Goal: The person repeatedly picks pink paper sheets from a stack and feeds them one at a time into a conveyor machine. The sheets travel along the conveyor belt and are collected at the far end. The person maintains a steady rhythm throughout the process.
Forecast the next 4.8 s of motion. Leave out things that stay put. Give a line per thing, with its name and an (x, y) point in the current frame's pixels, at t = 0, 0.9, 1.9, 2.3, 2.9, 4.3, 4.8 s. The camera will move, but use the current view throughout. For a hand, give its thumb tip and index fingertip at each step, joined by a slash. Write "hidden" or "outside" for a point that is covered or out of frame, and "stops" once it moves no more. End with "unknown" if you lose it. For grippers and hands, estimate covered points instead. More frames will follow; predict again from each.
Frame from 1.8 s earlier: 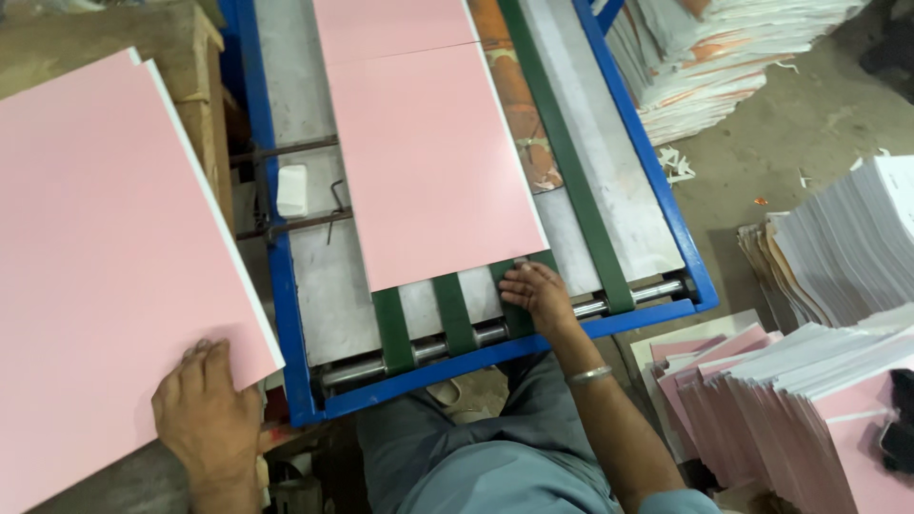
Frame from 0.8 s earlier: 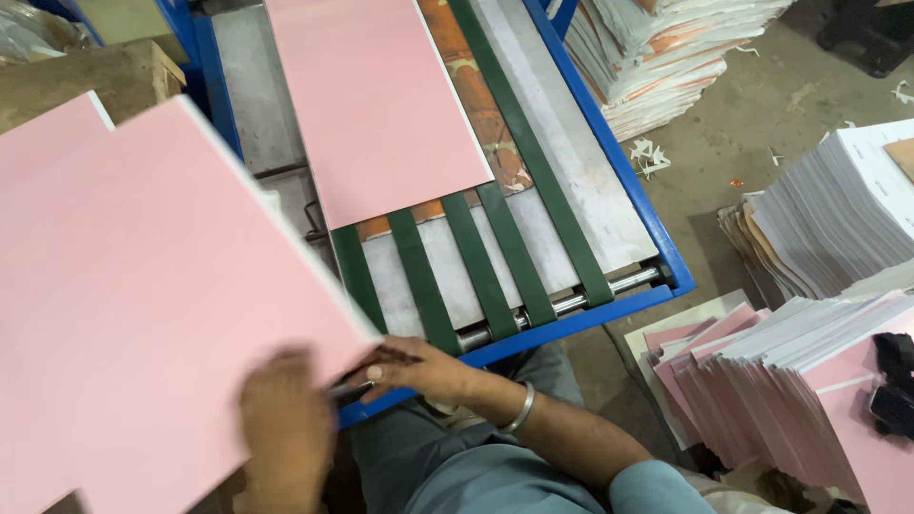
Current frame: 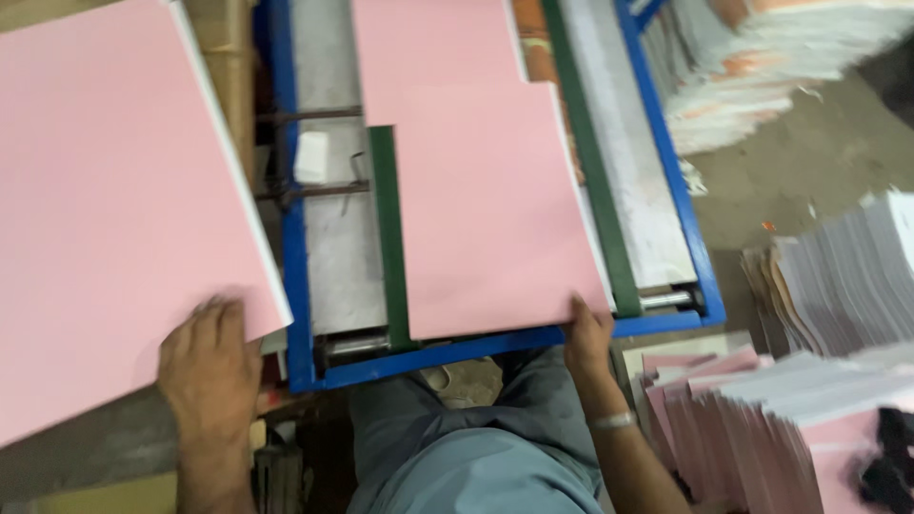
pink paper sheet: (493, 207) (443, 186) (490, 89) (490, 89) (490, 89) (490, 89) hidden
pink paper sheet: (114, 200) (114, 200) (217, 252) (336, 231) (475, 229) (352, 84) (352, 84)
left hand: (245, 336)/(234, 302) (250, 334)/(234, 310) (352, 351)/(341, 307) (302, 356)/(259, 314) (245, 337)/(225, 297) (233, 326)/(225, 301) (215, 318)/(204, 288)
right hand: (576, 295)/(576, 284) (537, 259)/(535, 255) (421, 339)/(396, 320) (517, 263)/(511, 254) (590, 315)/(591, 301) (551, 289)/(540, 285) (500, 301)/(487, 295)

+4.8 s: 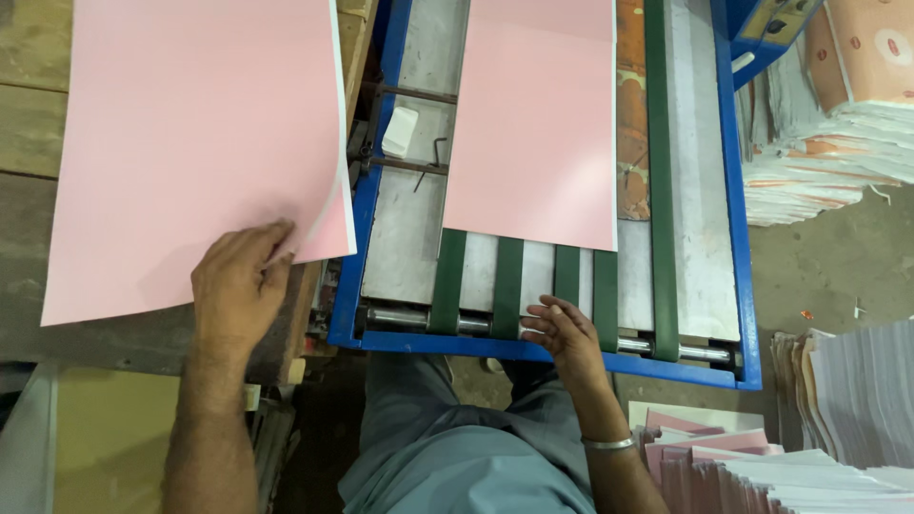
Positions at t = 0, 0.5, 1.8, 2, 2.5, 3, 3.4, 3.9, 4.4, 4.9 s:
pink paper sheet: (197, 143) (382, 175) (539, 231) (546, 212) (633, 153) stops
pink paper sheet: hidden (210, 146) (210, 146) (210, 146) (210, 146) (210, 137) (313, 195) (466, 193) (551, 234) (542, 233)
left hand: (300, 256)/(297, 226) (446, 315)/(433, 272) (313, 262)/(315, 237) (314, 267)/(313, 240) (309, 282)/(308, 249) (269, 267)/(264, 235) (409, 325)/(409, 283) (407, 409)/(389, 348) (387, 347)/(361, 300) (389, 346)/(360, 294)
right hand: (556, 307)/(542, 298) (525, 280)/(517, 270) (608, 345)/(605, 340) (606, 308)/(607, 304) (594, 302)/(581, 300) (569, 318)/(556, 307) (453, 346)/(434, 317) (594, 285)/(591, 281) (634, 328)/(637, 319) (624, 342)/(630, 332)

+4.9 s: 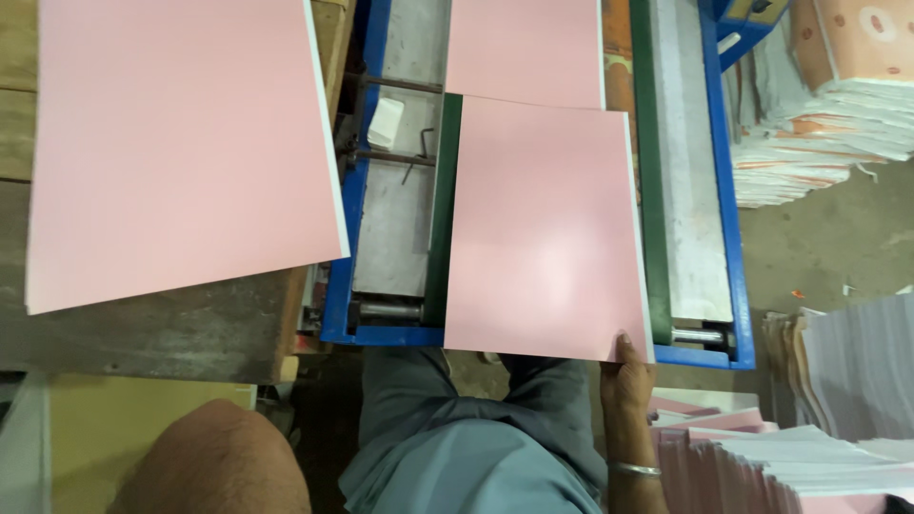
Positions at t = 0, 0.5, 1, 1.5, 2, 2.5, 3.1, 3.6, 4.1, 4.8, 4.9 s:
pink paper sheet: (546, 226) (522, 182) (511, 124) (506, 82) (506, 82) (506, 82) (506, 82) (506, 82) (506, 82) hidden hidden
pink paper sheet: (179, 131) (179, 131) (179, 131) (179, 131) (180, 139) (322, 141) (517, 192) (522, 169) (510, 23) stops
pink paper sheet: hidden hidden hidden hidden hidden (181, 152) (181, 152) (181, 152) (181, 152) (314, 151) (334, 161)
left hand: (392, 340)/(363, 286) (404, 343)/(371, 281) (408, 353)/(374, 278) (341, 256)/(303, 194) (286, 247)/(290, 214) (438, 300)/(414, 246) (310, 247)/(309, 227) (304, 255)/(298, 229) (296, 257)/(299, 235) (429, 279)/(434, 236) (454, 306)/(446, 253)
right hand: (623, 336)/(629, 325) (597, 288)/(609, 292) (596, 233)/(587, 229) (599, 277)/(588, 270) (549, 274)/(537, 265) (512, 250)/(509, 240) (615, 305)/(621, 294) (607, 283)/(616, 285) (592, 268)/(582, 267) (485, 283)/(460, 269) (488, 267)/(471, 255)

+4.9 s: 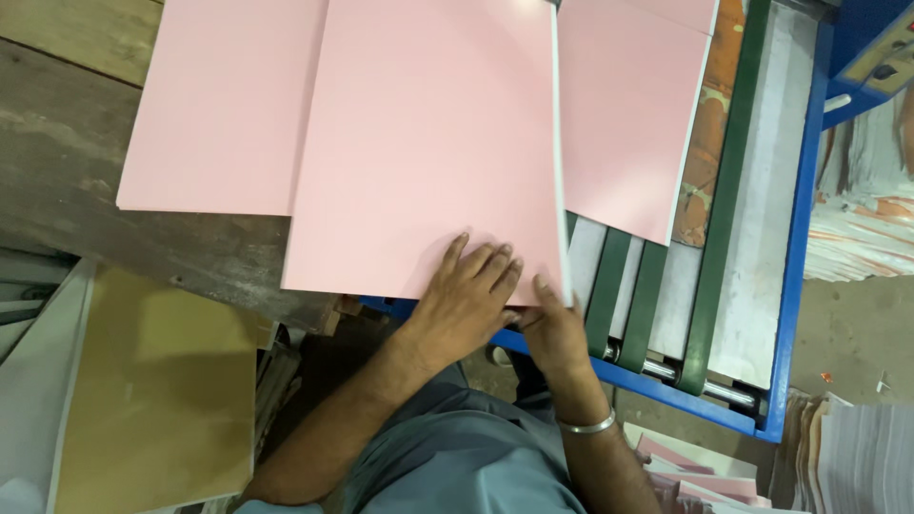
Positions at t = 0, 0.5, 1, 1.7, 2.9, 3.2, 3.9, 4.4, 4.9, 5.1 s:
pink paper sheet: (433, 140) (602, 205) (608, 254) (621, 220) (770, 36) stops
pink paper sheet: (217, 103) (217, 103) (217, 103) (217, 103) (293, 93) (438, 160) (620, 239) (595, 260) (606, 216) (613, 203)
left hand: (503, 308)/(508, 255) (402, 209)/(413, 192) (382, 233)/(381, 192) (379, 230)/(376, 207) (365, 220)/(371, 184) (525, 340)/(527, 284) (369, 225)/(373, 203) (375, 242)/(374, 210) (366, 244)/(373, 220) (366, 244)/(369, 216)
right hand: (546, 279)/(528, 262) (675, 322)/(676, 314) (651, 371)/(655, 361) (649, 338)/(647, 340) (582, 313)/(566, 297) (533, 298)/(513, 287) (671, 344)/(678, 337) (628, 390)/(633, 383) (632, 329)/(638, 323) (629, 319)/(622, 311)

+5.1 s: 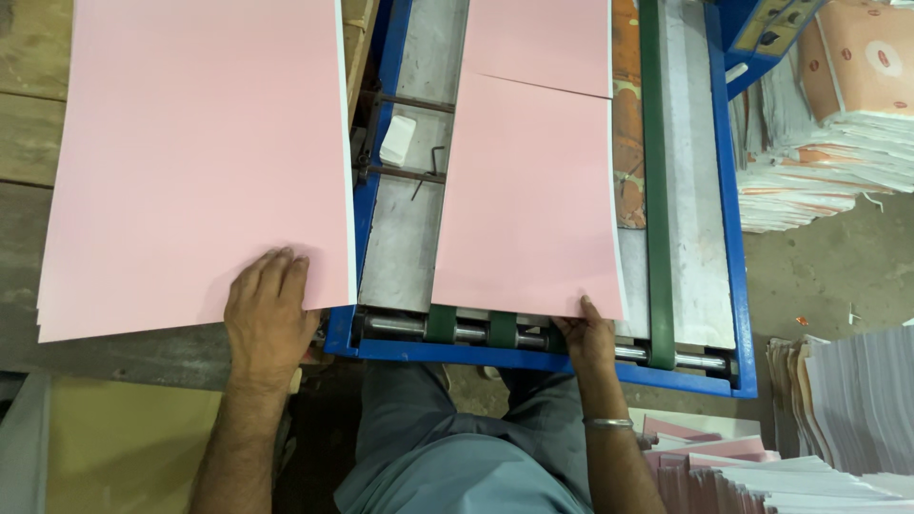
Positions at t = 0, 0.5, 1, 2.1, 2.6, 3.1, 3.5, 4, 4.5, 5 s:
pink paper sheet: (531, 196) (535, 81) (535, 81) (535, 81) (535, 81) (535, 81) (535, 81) (535, 81) hidden hidden
pink paper sheet: (203, 157) (195, 157) (337, 199) (521, 274) (533, 261) (539, 233) stops
pink paper sheet: hidden hidden (190, 160) (190, 160) (190, 160) (190, 160) (197, 177) (427, 199) (559, 263) (542, 294)
left hand: (305, 289)/(301, 260) (295, 309)/(293, 258) (456, 346)/(450, 290) (304, 273)/(297, 252) (297, 285)/(295, 258) (297, 285)/(293, 255) (296, 274)/(293, 242) (432, 327)/(418, 272) (340, 256)/(345, 245) (321, 264)/(325, 241)
right hand: (586, 299)/(580, 292) (566, 321)/(551, 315) (470, 319)/(447, 313) (595, 387)/(593, 377) (598, 342)/(597, 340) (594, 338)/(583, 327) (568, 346)/(556, 332) (543, 307)/(541, 294) (636, 352)/(645, 339) (618, 397)/(616, 390)

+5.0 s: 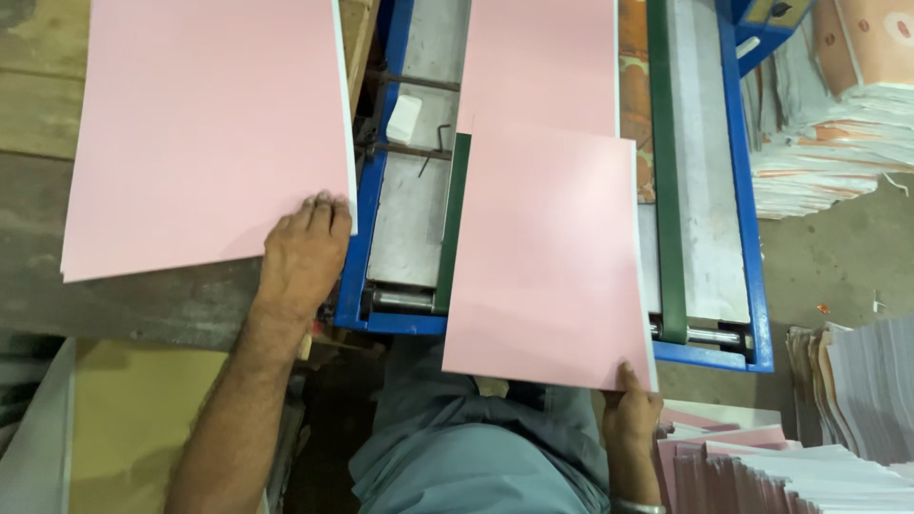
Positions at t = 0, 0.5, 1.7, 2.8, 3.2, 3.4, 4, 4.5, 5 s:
pink paper sheet: (548, 254) (546, 229) outside stops
pink paper sheet: (211, 121) (211, 121) (211, 121) (551, 182) (546, 216) (538, 229) (545, 171) (548, 112) (548, 112)
left hand: (332, 223)/(336, 202) (334, 237)/(343, 221) (328, 261)/(318, 217) (320, 239)/(314, 209) (329, 248)/(316, 218) (331, 255)/(314, 218) (323, 245)/(311, 219) (327, 247)/(306, 220) (315, 269)/(309, 227)
right hand: (628, 365)/(626, 360) (620, 345)/(616, 345) (573, 324)/(559, 314) (638, 288)/(641, 282) (622, 348)/(622, 340) (612, 371)/(605, 363) (611, 304)/(605, 296) (597, 314)/(587, 305) (561, 305)/(546, 295)

